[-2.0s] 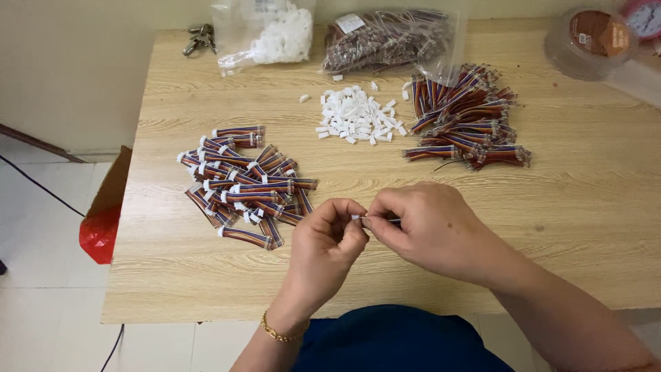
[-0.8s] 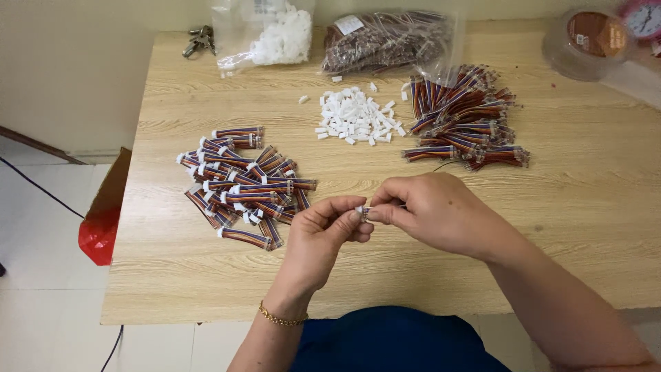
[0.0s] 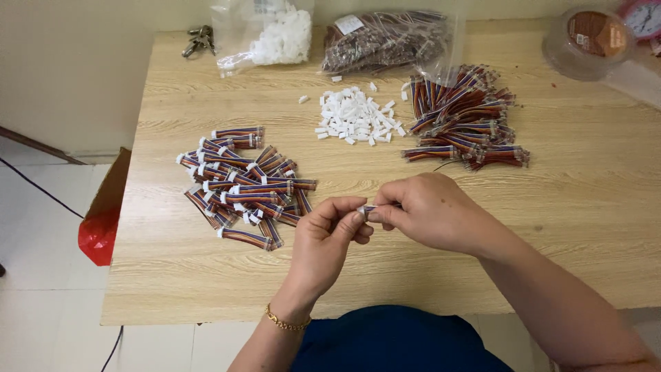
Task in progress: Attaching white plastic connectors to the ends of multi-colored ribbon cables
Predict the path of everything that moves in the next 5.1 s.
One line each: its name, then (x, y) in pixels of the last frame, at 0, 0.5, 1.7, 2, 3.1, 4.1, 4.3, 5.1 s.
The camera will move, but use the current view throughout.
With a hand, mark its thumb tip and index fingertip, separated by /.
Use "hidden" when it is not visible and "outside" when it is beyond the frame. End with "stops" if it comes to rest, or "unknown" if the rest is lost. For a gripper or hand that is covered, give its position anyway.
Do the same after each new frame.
white plastic connector: (362, 210) (362, 210) (364, 207) (361, 203) (357, 200) (353, 202) (347, 200) (361, 205)
left hand: (357, 215)/(362, 200) (359, 216)/(362, 203) (362, 211)/(367, 203) (357, 208)/(363, 200) (354, 203)/(360, 198) (350, 203)/(355, 194) (345, 201)/(350, 192) (360, 210)/(363, 201)
right hand: (380, 212)/(387, 224) (380, 212)/(387, 223) (377, 213)/(384, 225) (375, 212)/(381, 224) (370, 201)/(374, 212) (375, 213)/(375, 213) (385, 212)/(382, 211) (371, 212)/(371, 219)

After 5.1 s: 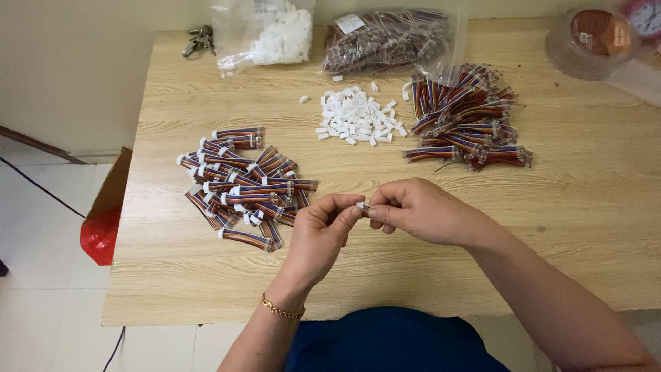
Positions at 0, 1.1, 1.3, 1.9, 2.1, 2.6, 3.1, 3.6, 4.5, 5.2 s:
multi-colored ribbon cable: (378, 208) (385, 211) (388, 211) (388, 216) (386, 212) (380, 203) (376, 204) (373, 208) (375, 200) (364, 187)
white plastic connector: (360, 206) (359, 209) (361, 208) (365, 213) (362, 210) (351, 203) (349, 201) (351, 203) (354, 201) (331, 190)
left hand: (360, 211)/(362, 201) (353, 210)/(358, 200) (358, 211)/(362, 200) (362, 216)/(367, 207) (360, 213)/(364, 204) (346, 200)/(354, 194) (344, 200)/(351, 191) (347, 203)/(353, 193) (349, 203)/(354, 192) (324, 188)/(332, 180)
right hand: (371, 213)/(370, 220) (380, 220)/(385, 229) (380, 221)/(386, 229) (380, 221)/(386, 231) (381, 219)/(384, 228) (390, 198)/(385, 195) (372, 208)/(377, 204) (366, 207)/(374, 212) (361, 199)/(369, 209) (393, 181)/(390, 179)

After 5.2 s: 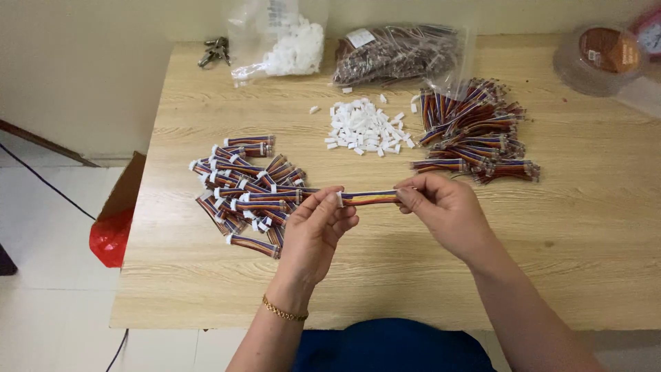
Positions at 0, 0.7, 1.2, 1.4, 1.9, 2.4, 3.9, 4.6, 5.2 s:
multi-colored ribbon cable: (372, 197) (265, 203) (255, 198) stops
white plastic connector: (340, 199) (239, 202) (229, 209) stops
multi-colored ribbon cable: hidden hidden hidden (453, 159) (447, 162) (427, 213) (416, 214) (405, 216) (390, 208)
left hand: (333, 197)/(341, 189) (235, 207)/(230, 195) (224, 206)/(214, 196) (237, 203)/(223, 195) (327, 207)/(320, 185) (417, 226)/(421, 220) (393, 222)/(395, 231) (396, 217)/(393, 219) (383, 207)/(381, 208)
right hand: (401, 192)/(398, 190) (388, 196)/(383, 192) (458, 171)/(460, 158) (451, 170)/(450, 152) (457, 179)/(461, 157) (431, 213)/(421, 197) (437, 205)/(436, 178) (413, 214)/(409, 208) (392, 203)/(389, 209)

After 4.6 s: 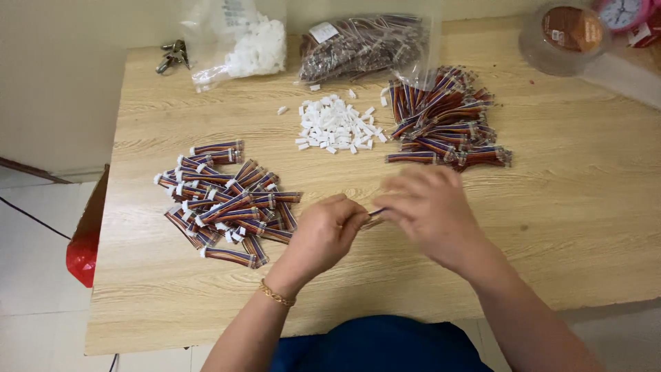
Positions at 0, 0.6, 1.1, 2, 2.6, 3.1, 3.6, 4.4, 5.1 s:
multi-colored ribbon cable: (376, 215) (362, 207) (376, 179) (378, 186) (373, 211) (374, 214) (373, 211) stops
white plastic connector: hidden hidden hidden (343, 173) (346, 204) stops
left hand: (368, 217)/(365, 219) (355, 206)/(353, 207) (332, 161)/(332, 151) (334, 167)/(341, 162) (336, 197)/(351, 192) stops
right hand: (383, 212)/(380, 206) (363, 201)/(362, 207) (372, 178)/(369, 182) (369, 184)/(368, 191) (366, 212)/(369, 221) (369, 212)/(371, 221) (368, 210)/(371, 219) stops

